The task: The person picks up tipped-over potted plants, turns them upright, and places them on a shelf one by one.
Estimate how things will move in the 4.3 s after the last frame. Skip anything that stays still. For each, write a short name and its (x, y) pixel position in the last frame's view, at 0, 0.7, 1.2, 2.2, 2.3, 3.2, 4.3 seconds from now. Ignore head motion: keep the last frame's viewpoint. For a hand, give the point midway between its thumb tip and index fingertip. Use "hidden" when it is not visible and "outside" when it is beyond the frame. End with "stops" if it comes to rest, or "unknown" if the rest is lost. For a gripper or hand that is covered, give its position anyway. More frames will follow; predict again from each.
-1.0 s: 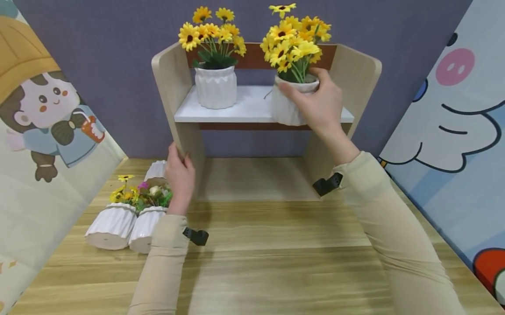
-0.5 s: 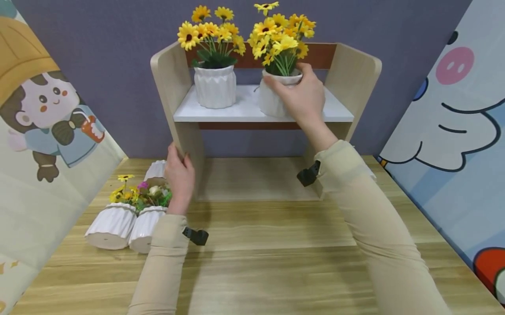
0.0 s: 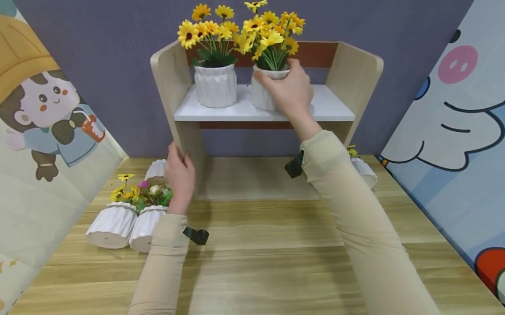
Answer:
right hand: (275, 62) (266, 58) (268, 62) (294, 78) (296, 80) (330, 101) (372, 141)

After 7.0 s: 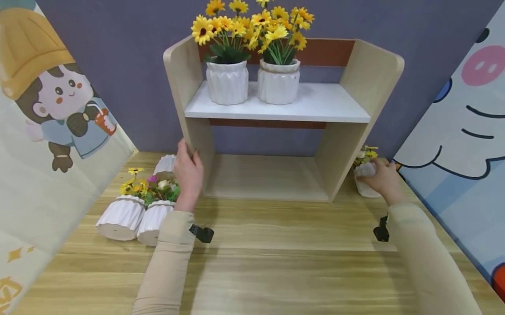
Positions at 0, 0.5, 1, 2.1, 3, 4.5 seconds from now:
white pot of roses and sunflowers: (366, 170) (372, 172) (377, 175) (386, 184) (390, 197) (393, 188)
right hand: (369, 169) (376, 173) (382, 178) (395, 189) (400, 198) (400, 180)

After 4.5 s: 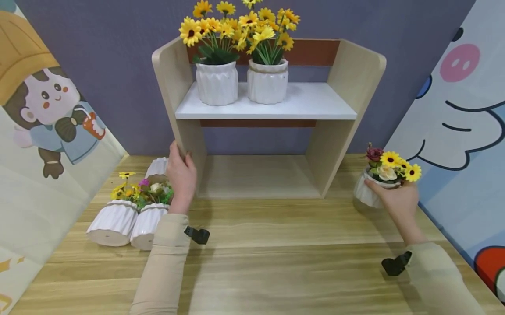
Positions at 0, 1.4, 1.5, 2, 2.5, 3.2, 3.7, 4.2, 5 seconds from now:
white pot of roses and sunflowers: (380, 182) (385, 142) (382, 137) (363, 112) (344, 86) (326, 79) (322, 75) (319, 71) (320, 71)
right hand: (387, 174) (392, 134) (390, 129) (371, 103) (349, 77) (328, 72) (322, 70) (319, 65) (339, 69)

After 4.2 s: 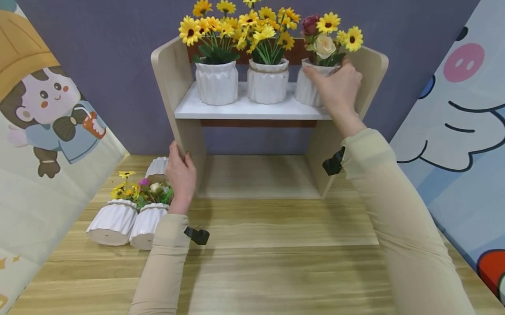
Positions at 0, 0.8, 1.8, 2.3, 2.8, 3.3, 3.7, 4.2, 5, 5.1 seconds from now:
white pot of mixed pink, white and yellow flowers: (155, 209) (155, 209) (155, 209) (155, 209) (155, 209) (161, 211) (162, 210) (162, 209) (164, 206) (166, 206)
left hand: (182, 146) (182, 146) (179, 158) (165, 182) (156, 200) (161, 210) (160, 213) (156, 213) (160, 212) (162, 213)
right hand: (320, 64) (340, 68) (363, 115) (355, 121) stops

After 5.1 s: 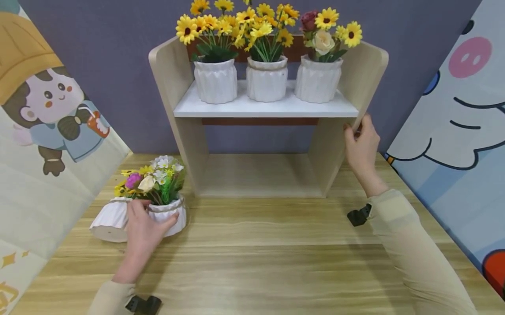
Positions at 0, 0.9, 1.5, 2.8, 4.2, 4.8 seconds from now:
white pot of mixed pink, white and yellow flowers: (163, 204) (164, 210) (165, 210) (171, 206) (244, 183) (256, 179)
left hand: (162, 211) (159, 223) (161, 220) (171, 209) (244, 184) (256, 180)

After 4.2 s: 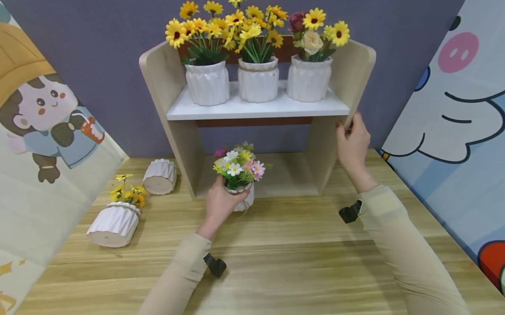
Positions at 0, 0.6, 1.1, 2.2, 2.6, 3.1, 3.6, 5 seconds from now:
white pot of mixed pink, white and yellow flowers: (238, 184) (251, 179) (261, 174) (287, 166) stops
left hand: (239, 185) (251, 180) (261, 174) (286, 163) (287, 160) (282, 166) (272, 176) (222, 188)

